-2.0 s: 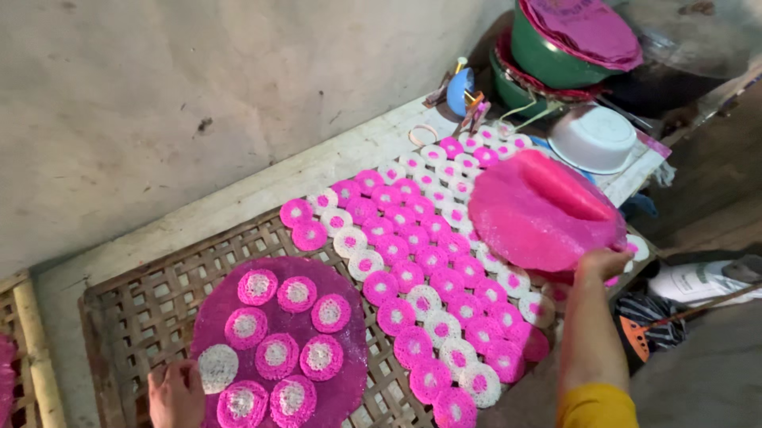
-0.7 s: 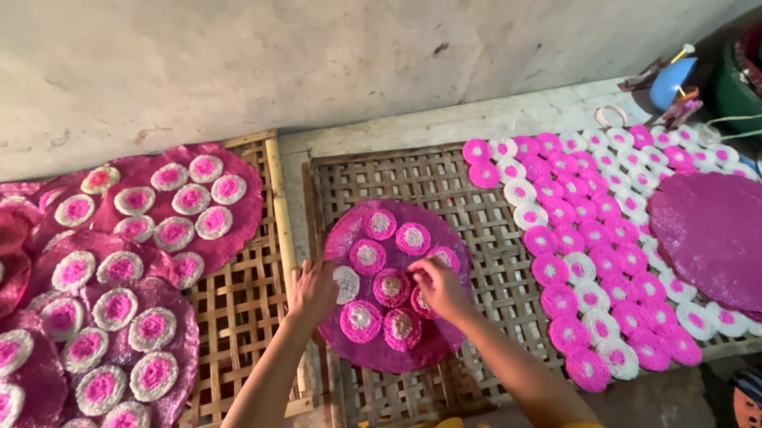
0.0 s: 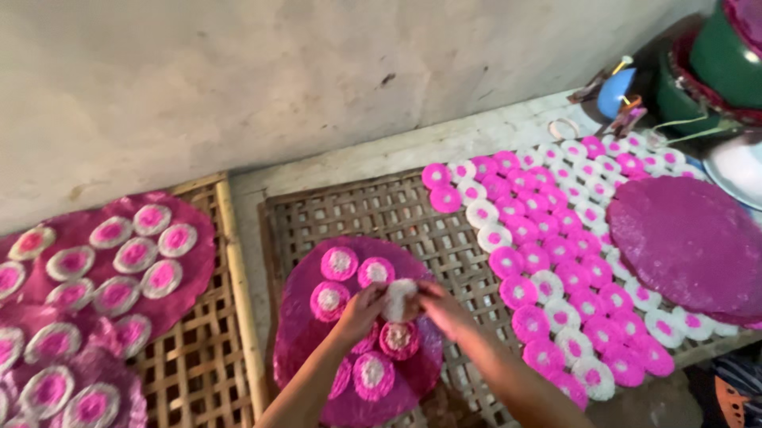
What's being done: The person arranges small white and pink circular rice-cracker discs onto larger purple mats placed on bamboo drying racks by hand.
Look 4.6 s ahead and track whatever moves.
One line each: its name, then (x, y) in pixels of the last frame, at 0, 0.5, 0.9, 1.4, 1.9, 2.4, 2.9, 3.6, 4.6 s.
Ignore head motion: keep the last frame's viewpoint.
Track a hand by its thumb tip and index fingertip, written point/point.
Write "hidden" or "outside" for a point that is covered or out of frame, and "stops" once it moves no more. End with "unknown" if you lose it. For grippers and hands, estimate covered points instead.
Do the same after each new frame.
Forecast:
white cracker disc: (401, 300) (452, 227) (461, 216) stops
pink cracker disc with white center: (376, 273) (376, 273) (376, 281) (400, 276) (453, 251) (472, 233) stops
pink cracker disc with white center: (425, 290) (425, 290) (425, 290) (425, 290) (425, 290) (425, 290) (437, 296) (476, 265) (480, 255)
pink cracker disc with white center: (339, 263) (339, 263) (339, 263) (339, 263) (339, 263) (339, 263) (339, 263) (339, 263) (366, 254)
left hand: (387, 299)/(389, 288) (439, 230)/(437, 221) (395, 247)/(391, 240) (409, 284)/(399, 268) (441, 248)/(439, 242) (399, 281)/(394, 263) (447, 299)/(436, 286) (463, 261)/(457, 247) (379, 262)/(367, 250)
right hand: (413, 298)/(404, 287) (458, 224)/(459, 215) (457, 230)/(462, 213) (412, 269)/(399, 277) (461, 246)/(465, 239) (460, 265)/(464, 249) (456, 294)/(441, 297) (481, 262)/(484, 248) (412, 277)/(408, 269)

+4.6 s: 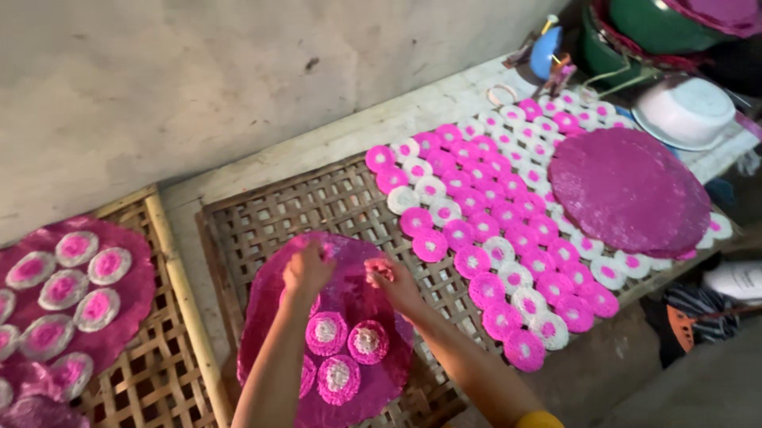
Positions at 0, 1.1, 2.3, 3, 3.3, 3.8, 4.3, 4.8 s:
pink cracker disc with white center: (324, 252) (447, 264) (447, 264) (439, 265) (446, 263) stops
pink cracker disc with white center: (368, 341) (368, 341) (453, 295) stops
pink cracker disc with white center: (325, 333) (325, 333) (325, 333) (325, 333) (333, 330) (457, 325) (468, 324) (474, 317)
left hand: (335, 260)/(322, 249) (371, 321)/(370, 292) (442, 286)/(437, 276) (320, 311)/(302, 293) (329, 317)/(321, 312) (440, 318)/(438, 304) (416, 326)/(416, 310) (345, 373)/(353, 347)
right hand: (369, 270)/(365, 263) (436, 291)/(438, 277) (459, 289)/(462, 272) (446, 258)/(454, 239) (382, 327)/(382, 315) (463, 321)/(458, 312) (470, 319)/(482, 299) (382, 378)/(375, 355)

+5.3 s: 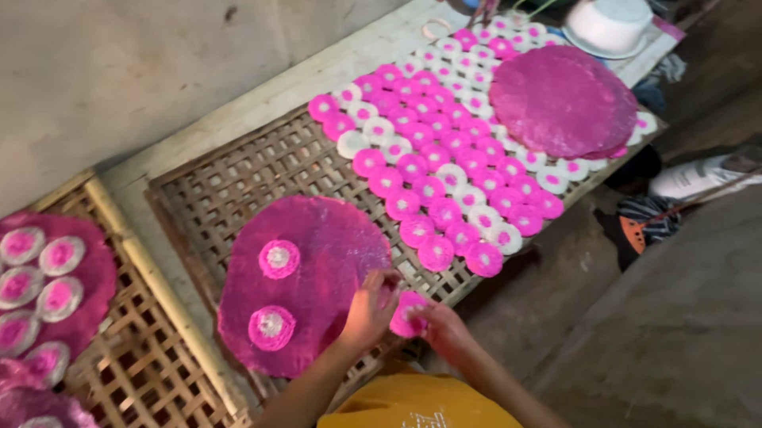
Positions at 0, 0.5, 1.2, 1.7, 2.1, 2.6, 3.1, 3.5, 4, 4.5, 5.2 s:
pink cracker disc with white center: (408, 314) (456, 274) (456, 279) hidden hidden hidden hidden hidden hidden hidden hidden
pink cracker disc with white center: (279, 258) (279, 258) (284, 257) (312, 204) (316, 136) (314, 128) (314, 128) (314, 128) (315, 131) (308, 129) (308, 129)
pink cracker disc with white center: (270, 327) (270, 327) (285, 325) (279, 343) (280, 328) (282, 294) (323, 161) (320, 144) (325, 140) (325, 140) (317, 140)
left hand: (397, 292)/(395, 279) (443, 273)/(445, 258) (280, 320)/(285, 300) (279, 344)/(276, 318) (276, 336)/(277, 324) (277, 291)/(274, 286) (262, 277)/(249, 264) (255, 285)/(243, 274) (248, 295)/(231, 279) (248, 292)/(229, 275) (238, 327)/(225, 311)
right hand: (421, 304)/(409, 299) (461, 275)/(466, 259) (291, 274)/(285, 266) (316, 198)/(315, 191) (319, 132)/(316, 120) (292, 229)/(291, 236) (326, 164)/(330, 146) (335, 147)/(328, 130) (315, 124)/(310, 118) (315, 167)/(307, 159) (327, 140)/(322, 129)

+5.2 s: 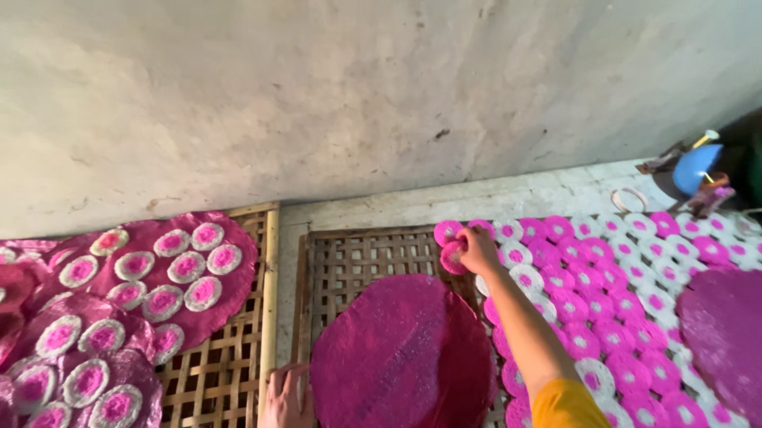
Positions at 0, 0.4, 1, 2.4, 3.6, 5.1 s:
round purple mat: (402, 359) (402, 359) (386, 360) (710, 355) stops
pink cracker disc with white center: (448, 233) (456, 233) (439, 215) stops
left hand: (308, 387)/(305, 364) (309, 389)/(306, 366) (307, 379)/(305, 357) outside outside outside
right hand: (461, 248)/(460, 237) (468, 227)/(471, 223) (435, 301)/(435, 298) (532, 317)/(540, 302) (194, 418)/(189, 416) (17, 302)/(40, 293)

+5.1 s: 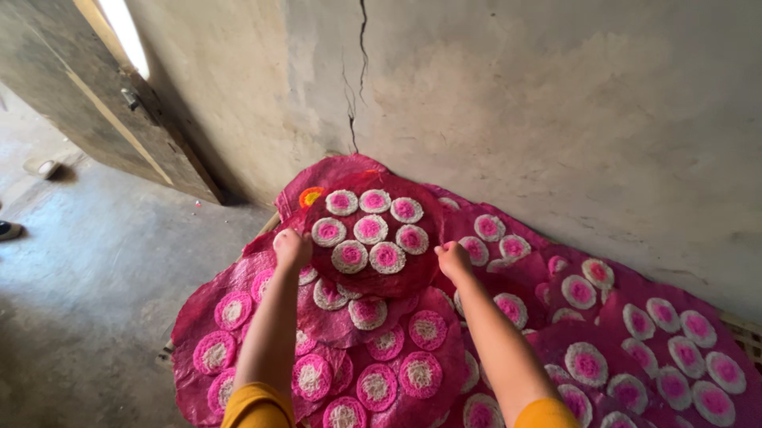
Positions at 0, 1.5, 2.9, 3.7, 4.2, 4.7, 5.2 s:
round dark magenta mat: (373, 235) (354, 255) outside outside stops
white cracker disc with pink center: (406, 209) (406, 209) (406, 209) outside outside outside outside
white cracker disc with pink center: (374, 201) (374, 201) (374, 201) (374, 201) outside outside outside
left hand: (310, 227)/(294, 222) (297, 235)/(297, 222) outside outside outside outside outside
right hand: (433, 243)/(444, 243) (404, 232)/(410, 225) outside outside outside outside outside

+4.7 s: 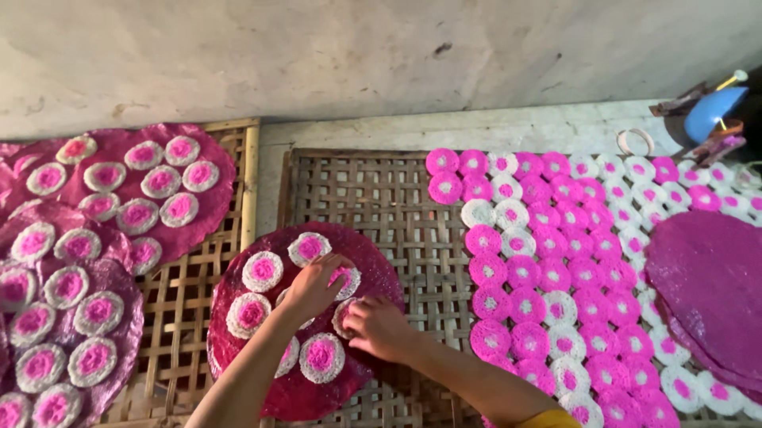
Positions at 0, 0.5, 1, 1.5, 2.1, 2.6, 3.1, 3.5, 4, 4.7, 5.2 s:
white cracker disc with pink center: (348, 317) (399, 262) (439, 211) (446, 212) stops
white cracker disc with pink center: (310, 248) (310, 248) (310, 248) (319, 244) (431, 247) (448, 238) (443, 243) stops
white cracker disc with pink center: (343, 281) (338, 279) (338, 279) (338, 279) (338, 279) (347, 279) (424, 283) (448, 280) (434, 285) stops
white cracker disc with pink center: (295, 309) (295, 309) (295, 309) (295, 309) (295, 309) (295, 309) (295, 309) (295, 309) (364, 320) (457, 306) (462, 287)
white cracker disc with pink center: (321, 357) (321, 357) (321, 357) (321, 357) (321, 357) (321, 357) (321, 357) (321, 357) (328, 358) (338, 360) (449, 328)
left hand: (344, 277)/(347, 265) (374, 239)/(377, 232) (288, 243)/(272, 233) (313, 243)/(287, 225) (371, 265)/(367, 253) (341, 267)/(330, 255) (376, 286)/(370, 268) (289, 296)/(291, 277) (372, 332)/(358, 308) (348, 356)/(340, 341) (300, 331)/(312, 296)
right hand: (351, 348)/(348, 326) (418, 248)/(407, 251) (447, 208)/(448, 193) (373, 259)/(375, 245) (437, 240)/(436, 226) (446, 232)/(452, 219) (431, 272)/(431, 263) (459, 263)/(466, 246) (375, 298)/(361, 296) (458, 313)/(470, 300) (452, 324)/(458, 309)

